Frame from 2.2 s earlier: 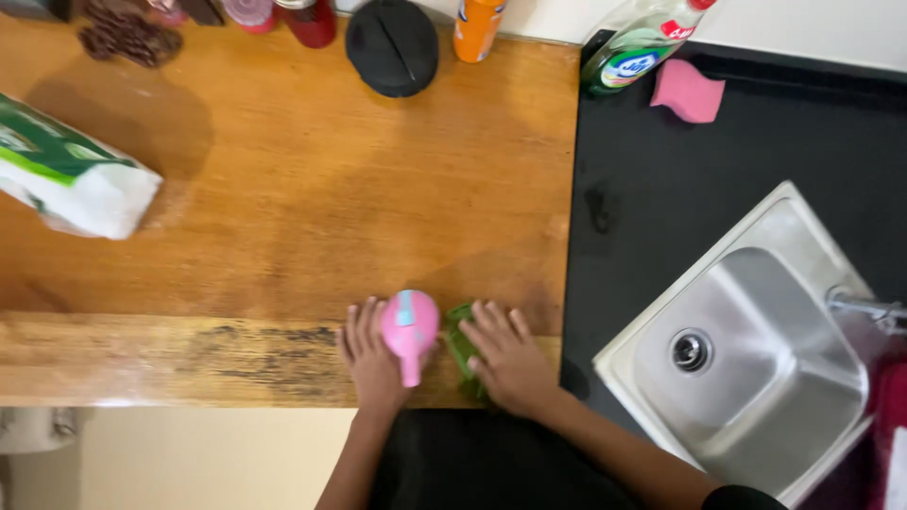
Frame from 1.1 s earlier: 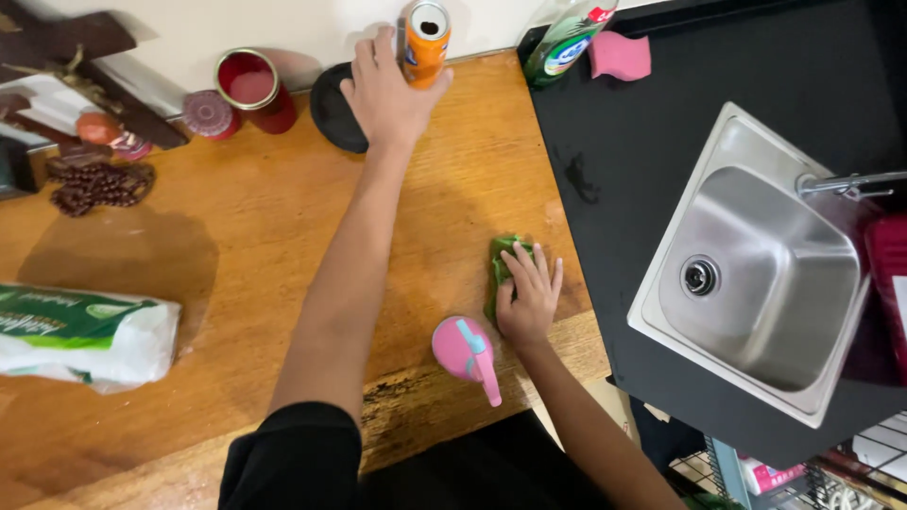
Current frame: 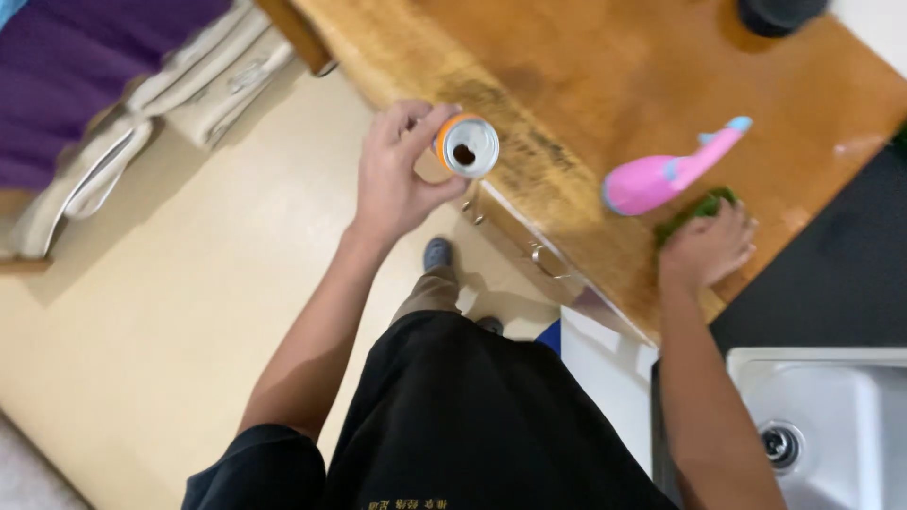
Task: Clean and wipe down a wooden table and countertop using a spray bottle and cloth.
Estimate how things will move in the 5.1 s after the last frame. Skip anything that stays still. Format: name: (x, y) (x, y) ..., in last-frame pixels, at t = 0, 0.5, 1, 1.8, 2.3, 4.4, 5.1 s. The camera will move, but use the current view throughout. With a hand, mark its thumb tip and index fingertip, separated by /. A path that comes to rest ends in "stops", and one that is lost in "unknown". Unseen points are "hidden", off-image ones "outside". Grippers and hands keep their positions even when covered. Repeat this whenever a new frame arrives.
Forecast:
orange soda can: (465, 146) (224, 215) (131, 195) (81, 37) (92, 3) (109, 75) outside
black mini fridge door with white lining: hidden hidden hidden outside outside (364, 29) (312, 97)
left hand: (461, 173)/(453, 110) (238, 245)/(201, 206) (151, 216)/(104, 177) (98, 45)/(42, 17) (106, 8)/outside (113, 80)/(86, 55) (4, 31)/outside
right hand: (704, 220)/(720, 199) (628, 312)/(655, 297) (497, 392)/(499, 388) (257, 14)/outside outside (322, 11)/(314, 14) (271, 79)/(270, 76)

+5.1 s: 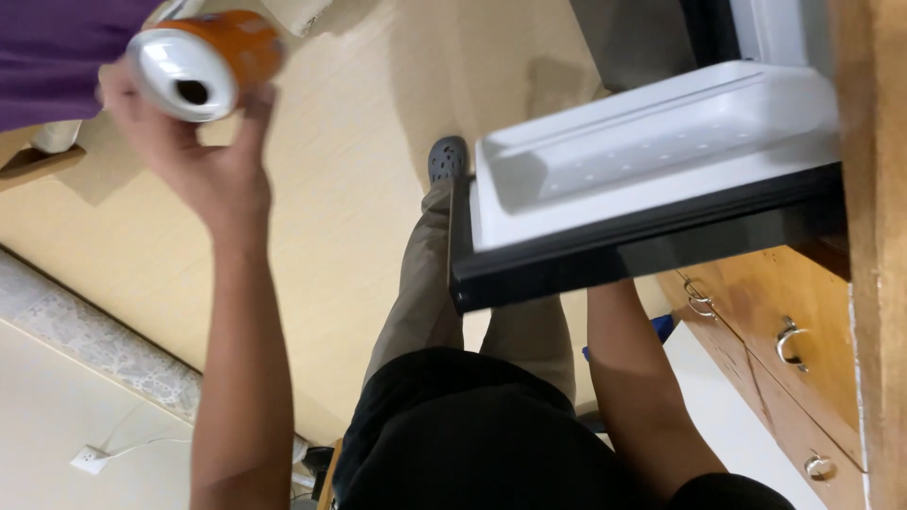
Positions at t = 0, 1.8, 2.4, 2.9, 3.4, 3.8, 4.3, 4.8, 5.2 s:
black mini fridge door with white lining: (652, 191) (611, 220) (814, 127) hidden hidden hidden hidden hidden hidden
left hand: (274, 94)/(195, 51) (564, 29)/outside (402, 242)/(383, 211) (715, 320)/(738, 294) outside outside outside unknown
right hand: (592, 123)/(584, 104) (611, 176)/(597, 159) (586, 163)/(654, 71) (667, 438)/(693, 397) outside/(884, 506) outside outside outside outside

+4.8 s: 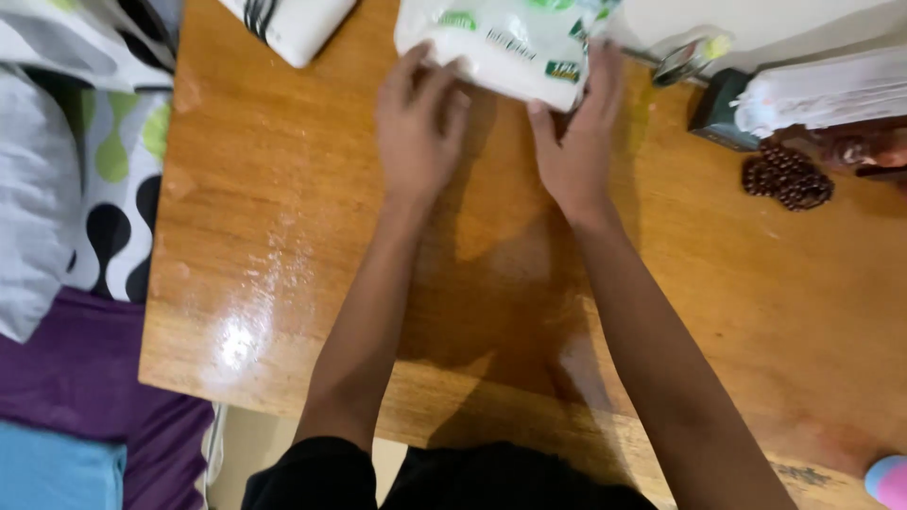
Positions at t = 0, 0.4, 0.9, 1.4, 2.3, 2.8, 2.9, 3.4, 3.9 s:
pink spray bottle: (890, 482) (890, 482) (890, 482) (890, 482) outside outside outside outside outside
white and green tissue pack: (503, 40) (499, 40) (515, 60) (515, 60) hidden hidden hidden hidden hidden
white bundle with dark stripes: (291, 24) (298, 30) (314, 58) hidden hidden hidden hidden hidden hidden
left hand: (460, 98)/(455, 63) (308, 35)/(261, 16) (457, 188)/(436, 163) (683, 476)/(713, 457) outside outside outside outside outside
right hand: (535, 95)/(598, 43) (529, 100)/(574, 75) (555, 244)/(604, 194) outside outside outside outside outside outside

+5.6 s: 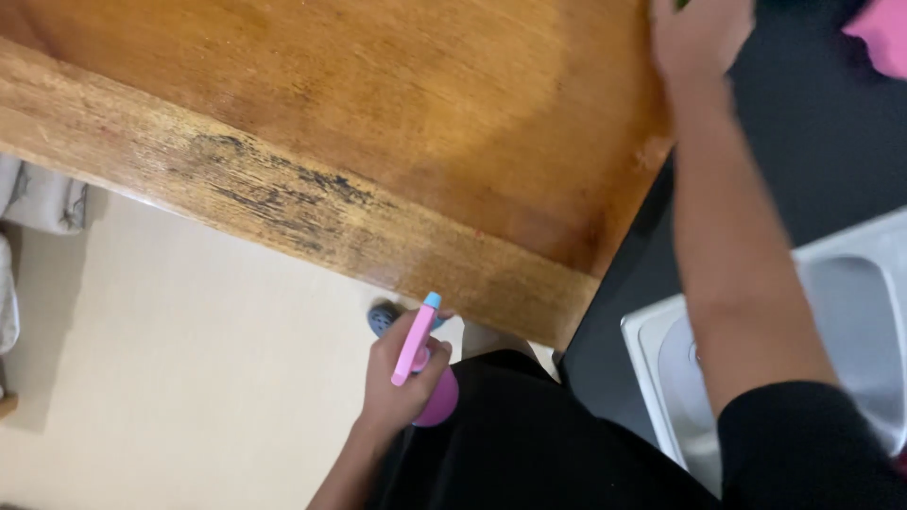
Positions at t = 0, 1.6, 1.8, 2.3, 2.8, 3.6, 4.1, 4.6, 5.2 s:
pink spray bottle: (427, 371) (216, 258) (187, 265) (261, 240) (228, 274) (60, 308) (95, 271) (84, 226) (83, 194)
green cloth: hidden hidden (524, 106) (388, 281) (498, 9) (359, 253) (355, 175) (314, 191) (264, 211)
left hand: (443, 351)/(444, 318) (247, 250)/(256, 210) (224, 256)/(240, 213) (303, 223)/(310, 205) (270, 242)/(281, 220) (97, 284)/(114, 261) (137, 253)/(151, 233) (117, 210)/(129, 184) (122, 174)/(135, 164)

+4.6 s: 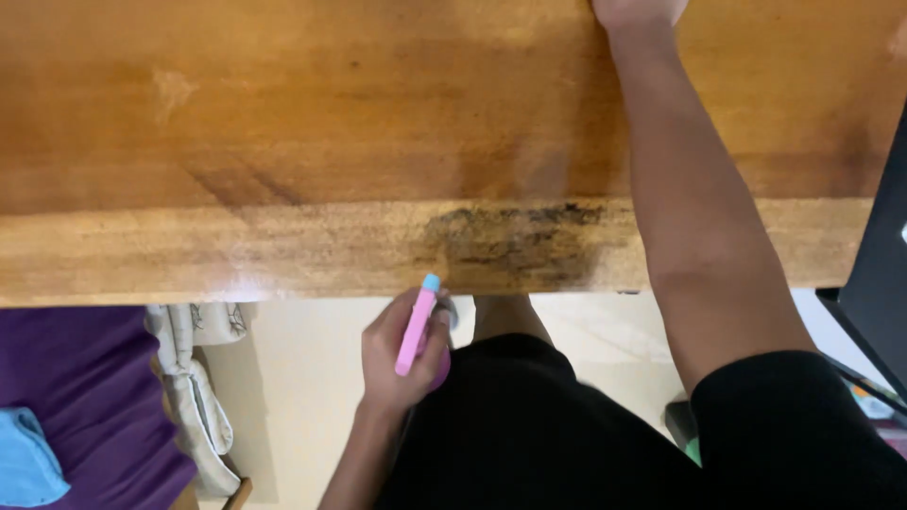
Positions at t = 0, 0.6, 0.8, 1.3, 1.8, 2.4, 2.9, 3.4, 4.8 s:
pink spray bottle: (424, 343) (388, 315) (391, 308) (369, 302) (320, 340) (269, 408) (292, 308) (296, 330) (271, 345)
green cloth: (560, 227) (524, 265) (524, 250) outside (510, 20) (447, 247) outside hidden hidden
left hand: (439, 318)/(434, 291) (426, 285)/(417, 271) (438, 274)/(426, 254) (397, 272)/(386, 250) (342, 308)/(330, 287) (293, 379)/(297, 352) (307, 270)/(319, 250) (309, 296)/(319, 281) (269, 309)/(290, 293)

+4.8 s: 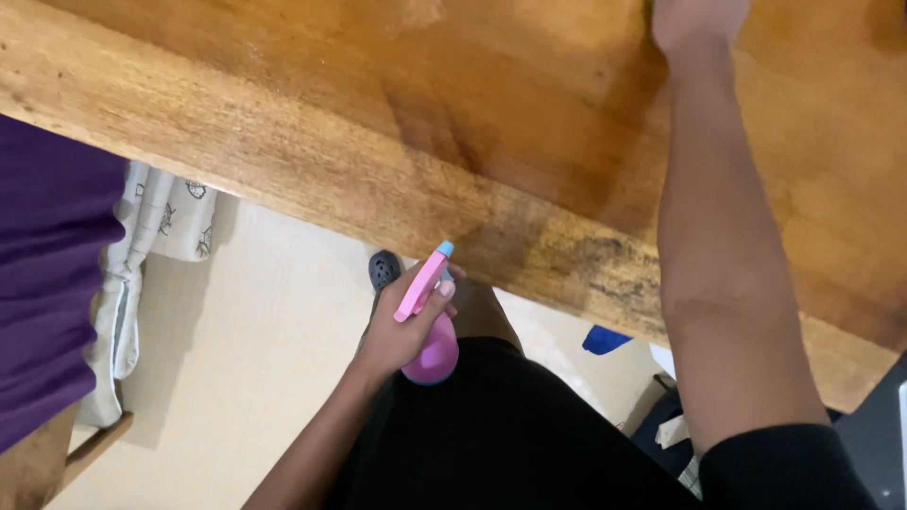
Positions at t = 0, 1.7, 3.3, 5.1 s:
pink spray bottle: (428, 320) (339, 374) (228, 287) (82, 281)
green cloth: hidden (556, 49) hidden (373, 7)
left hand: (450, 286)/(456, 274) (353, 340)/(363, 325) (265, 242)/(261, 237) (130, 245)/(144, 234)
right hand: outside/(682, 0) (536, 75)/(556, 57) outside (365, 12)/outside

